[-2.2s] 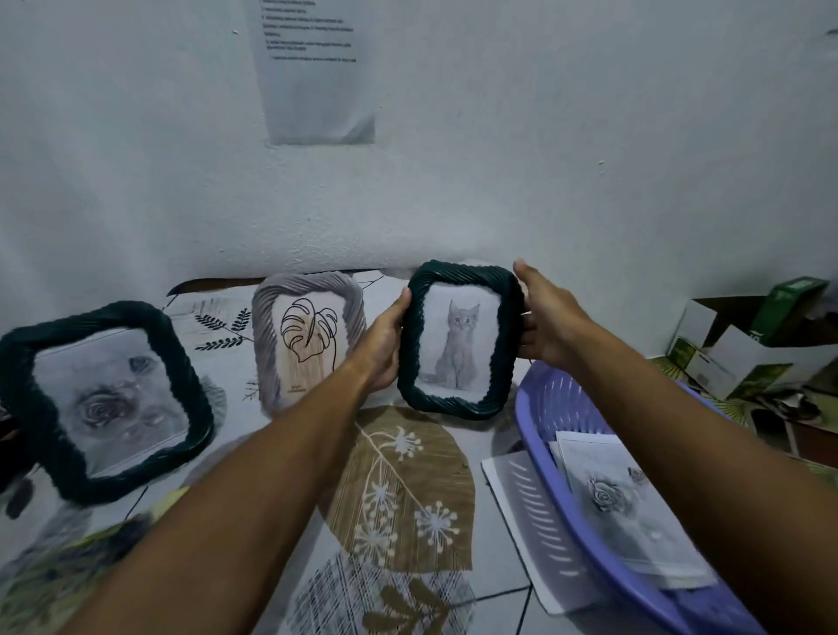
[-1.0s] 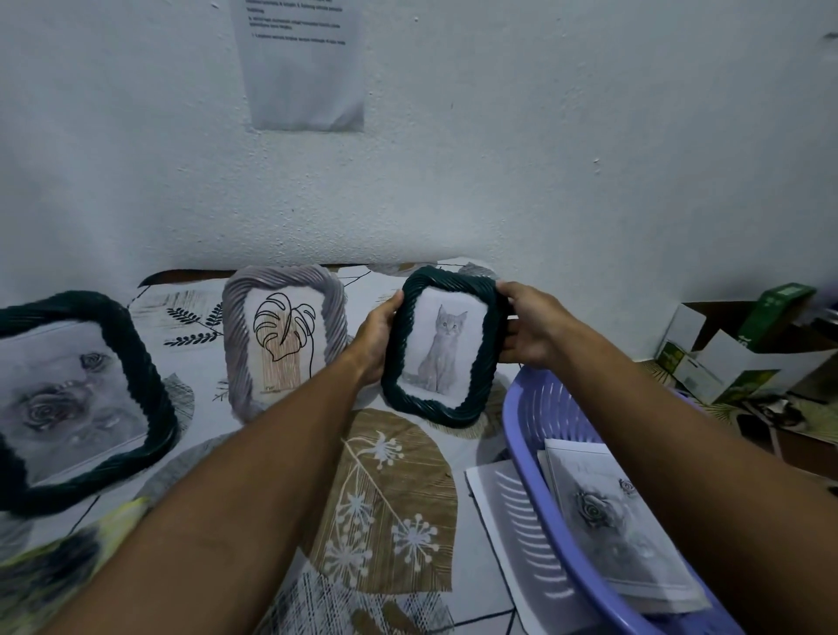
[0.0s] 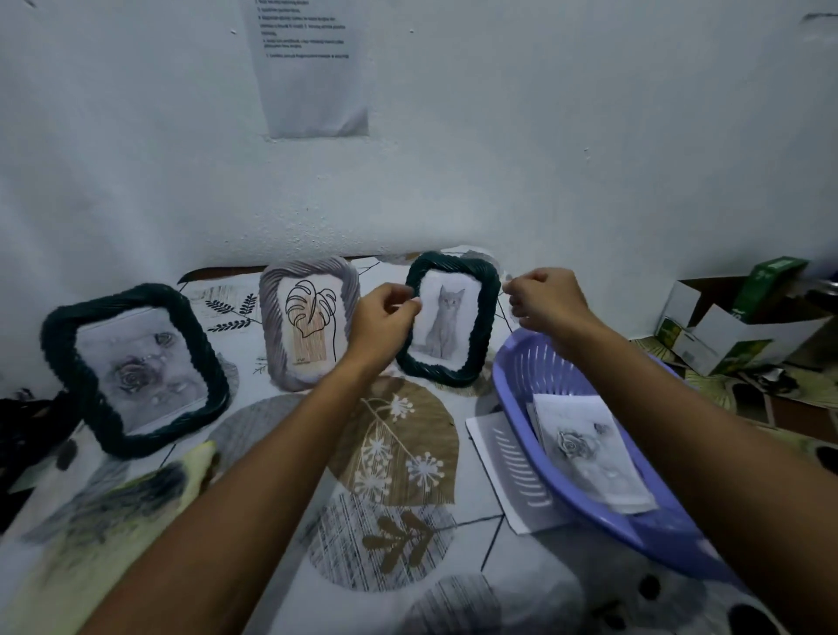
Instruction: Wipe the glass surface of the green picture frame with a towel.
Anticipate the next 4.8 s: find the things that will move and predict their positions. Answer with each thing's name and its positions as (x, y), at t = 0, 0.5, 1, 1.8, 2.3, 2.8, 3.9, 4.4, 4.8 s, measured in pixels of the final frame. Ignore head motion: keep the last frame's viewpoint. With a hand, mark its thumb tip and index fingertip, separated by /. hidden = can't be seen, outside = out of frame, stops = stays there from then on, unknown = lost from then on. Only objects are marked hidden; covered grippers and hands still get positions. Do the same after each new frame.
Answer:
purple plastic basket: (605, 445) (621, 428) (619, 424) (626, 424) (627, 424) (625, 425) (628, 428) (627, 425) (635, 420)
stack of white paper prints with rose drawing: (512, 474) (512, 474) (512, 474) (512, 474) (528, 468) (534, 474) (533, 478) stops
left hand: (415, 300)/(415, 293) (463, 455)/(471, 457) (474, 429)/(472, 444) (479, 436)/(491, 443) (488, 439)/(509, 444) (491, 420)/(509, 443) (514, 489)/(512, 471) (543, 577)/(537, 483) (533, 562)/(531, 482)
right hand: (503, 287)/(508, 299) (494, 447)/(522, 448) (503, 446)/(520, 440) (510, 441)/(524, 440) (508, 441)/(524, 441) (509, 441)/(523, 438) (510, 448)/(527, 450) (517, 444)/(537, 450) (535, 433)/(548, 438)

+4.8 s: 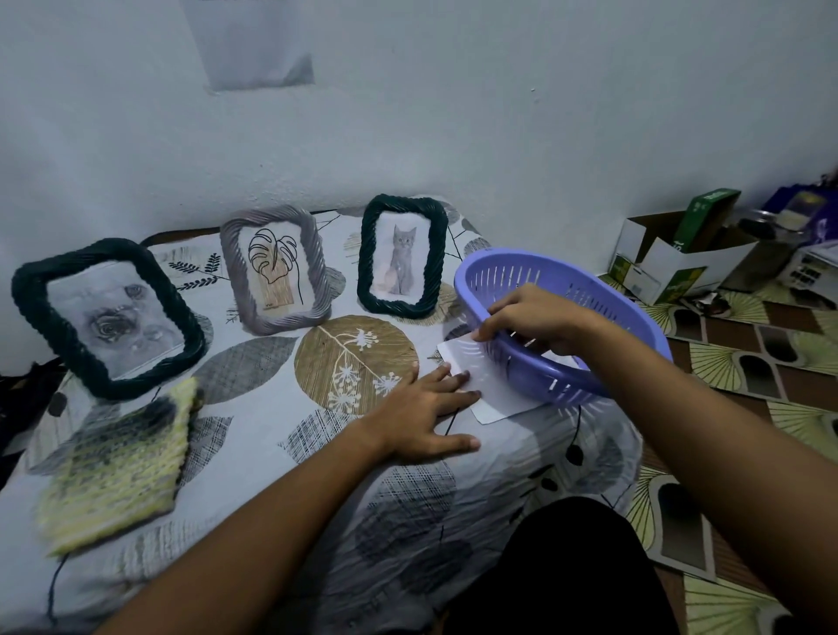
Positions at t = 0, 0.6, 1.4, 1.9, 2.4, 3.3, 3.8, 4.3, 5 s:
purple plastic basket: (563, 326) (562, 320) (558, 320) (558, 319) (558, 319) (554, 327) (543, 329) stops
stack of white paper prints with rose drawing: (487, 384) (494, 380) (491, 384) (503, 393) (500, 389) (463, 378) (425, 367) (373, 360) (348, 328)
left hand: (478, 439)/(479, 384) (470, 364)/(454, 327) (472, 373)/(459, 346) (470, 378)/(463, 353) (462, 368)/(448, 342) (428, 360)/(428, 354) (396, 364)/(396, 343) (349, 345)/(352, 327) (327, 305)/(285, 271)
right hand: (475, 337)/(486, 341) (477, 334)/(489, 339) (471, 339)/(484, 343) (471, 338)/(485, 341) (472, 337)/(486, 342) (462, 349)/(478, 352) (447, 349)/(468, 354) (411, 294)/(412, 272) (377, 311)/(366, 300)

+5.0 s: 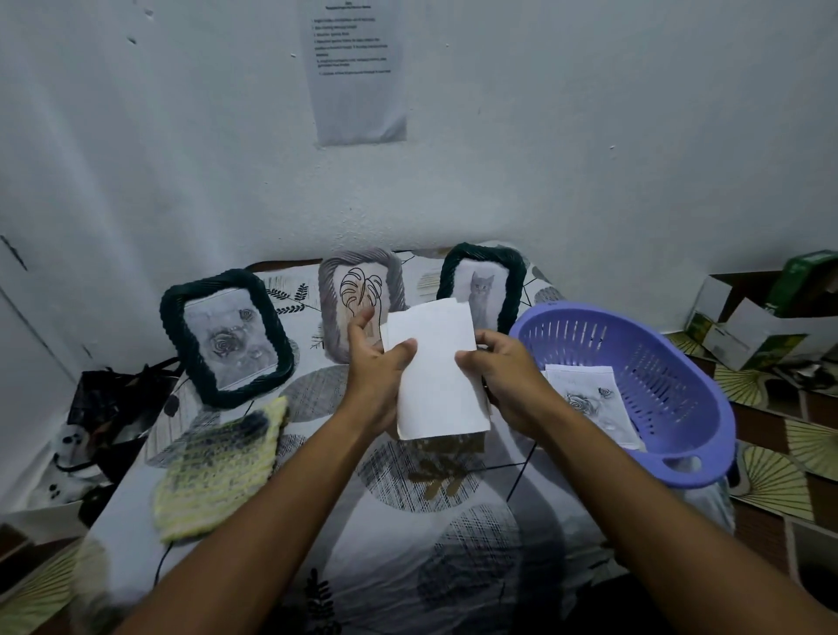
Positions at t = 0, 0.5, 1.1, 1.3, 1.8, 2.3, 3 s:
stack of white paper prints with rose drawing: (436, 369) (465, 372) (442, 358) (455, 356) (595, 371) (592, 403) (591, 408)
left hand: (413, 344)/(378, 309) (443, 321)/(457, 340) (416, 350)/(430, 334) (432, 347)/(444, 328) (523, 365)/(506, 355) (530, 378)/(524, 372) (530, 377)/(525, 373)
right hand: (460, 355)/(451, 343) (455, 352)/(442, 358) (475, 341)/(474, 327) (483, 349)/(470, 342) (621, 370)/(634, 362) (605, 393)/(625, 387) (613, 387)/(629, 381)

